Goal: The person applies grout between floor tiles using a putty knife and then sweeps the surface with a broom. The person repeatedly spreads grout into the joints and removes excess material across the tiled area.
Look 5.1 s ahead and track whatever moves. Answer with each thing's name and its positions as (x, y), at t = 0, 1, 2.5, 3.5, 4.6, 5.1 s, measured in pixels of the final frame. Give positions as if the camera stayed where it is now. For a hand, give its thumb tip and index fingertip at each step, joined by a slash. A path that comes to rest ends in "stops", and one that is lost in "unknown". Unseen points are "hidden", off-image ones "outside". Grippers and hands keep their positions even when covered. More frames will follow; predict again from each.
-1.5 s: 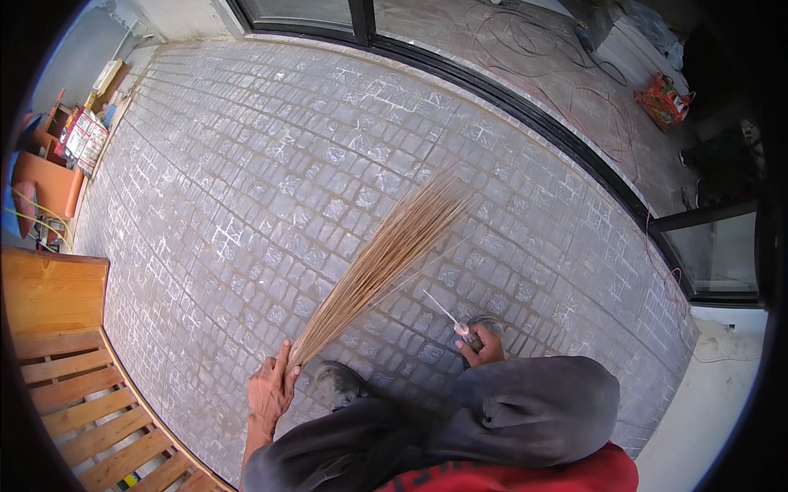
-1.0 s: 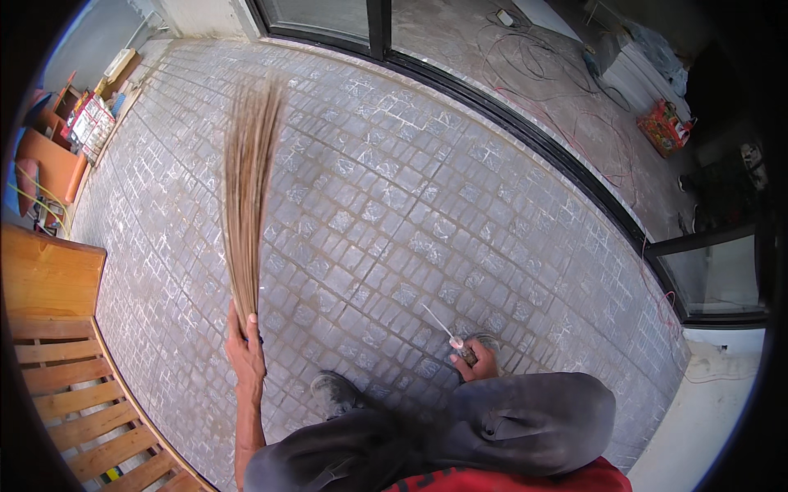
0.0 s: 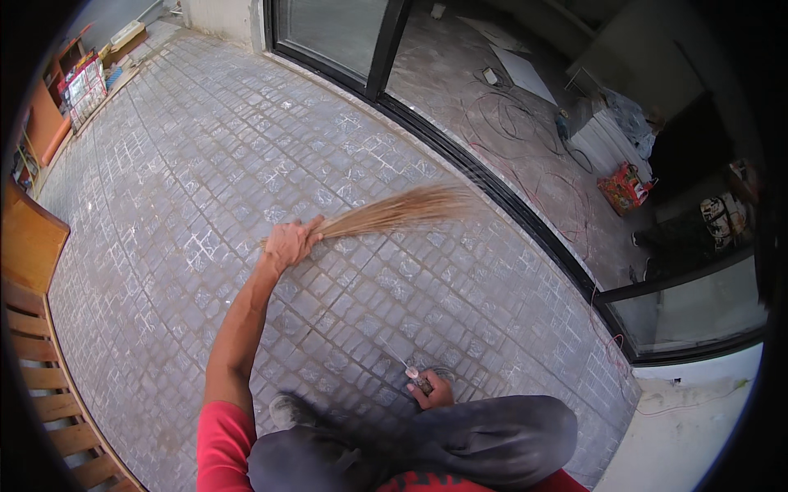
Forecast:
straw hand broom: (359, 220) (158, 236) (173, 408) stops
metal putty knife: (412, 373) (414, 366) (240, 374) (269, 341) (284, 311) (235, 263)
left hand: (315, 236)/(313, 218) (164, 283)/(154, 274) (224, 378)/(222, 371) (264, 355)/(262, 345) (282, 317)/(289, 312) (235, 270)/(244, 268)
right hand: (406, 388)/(415, 380) (413, 384)/(416, 371) (300, 444)/(325, 434) (394, 391)/(387, 376) (440, 396)/(439, 392) (425, 391)/(424, 385)

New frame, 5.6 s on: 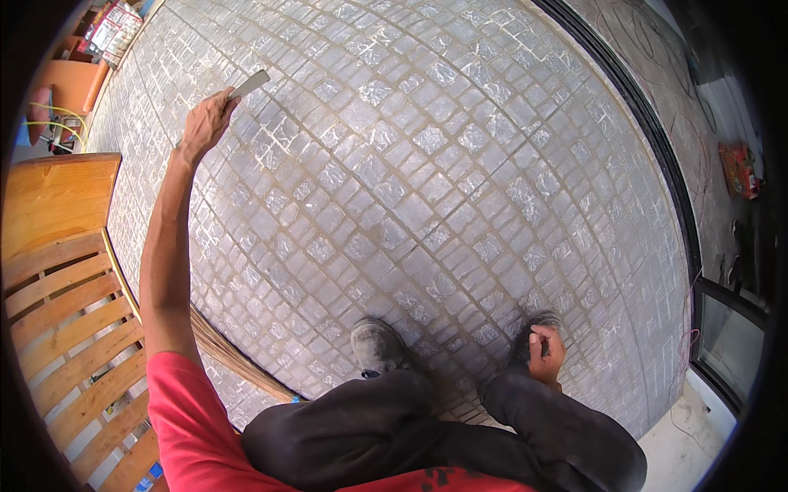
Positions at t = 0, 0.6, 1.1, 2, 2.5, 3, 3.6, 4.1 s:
metal putty knife: (232, 96) (303, 151) (380, 222) (355, 225) (371, 215) (232, 95) (254, 128) (264, 123)
left hand: (234, 99)/(228, 98) (311, 155)/(307, 153) (382, 233)/(401, 228) (356, 228)/(369, 220) (374, 223)/(391, 219) (239, 100)/(240, 100) (251, 113)/(256, 127) (263, 106)/(259, 122)

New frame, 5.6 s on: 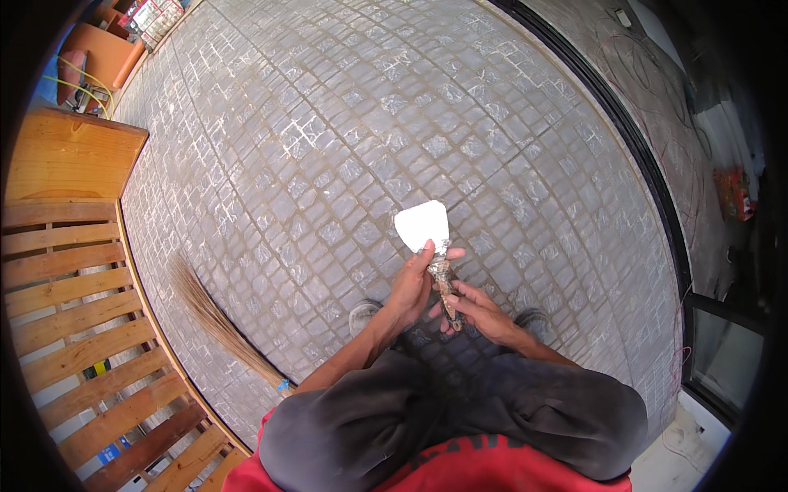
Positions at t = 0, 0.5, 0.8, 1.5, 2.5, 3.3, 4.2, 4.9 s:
straw hand broom: (227, 332) (224, 335) (222, 332) (247, 208) (355, 297) (198, 229) (334, 259) (224, 255)
metal putty knife: (435, 256) (466, 262) (463, 252) (458, 216) (576, 201) (564, 211) (447, 351) (464, 327)
left hand: (428, 242)/(448, 248) (269, 349)/(243, 366) (264, 359)/(260, 364) (259, 292)/(247, 279) (306, 329)/(301, 303) (211, 274)/(203, 269) (276, 337)/(263, 317) (252, 324)/(242, 317)
right hand: (448, 298)/(436, 292) (476, 288)/(463, 282) (483, 281)/(469, 279) (490, 243)/(481, 226) (577, 234)/(569, 228) (565, 245)/(560, 236) (473, 363)/(471, 347) (482, 346)/(482, 331)

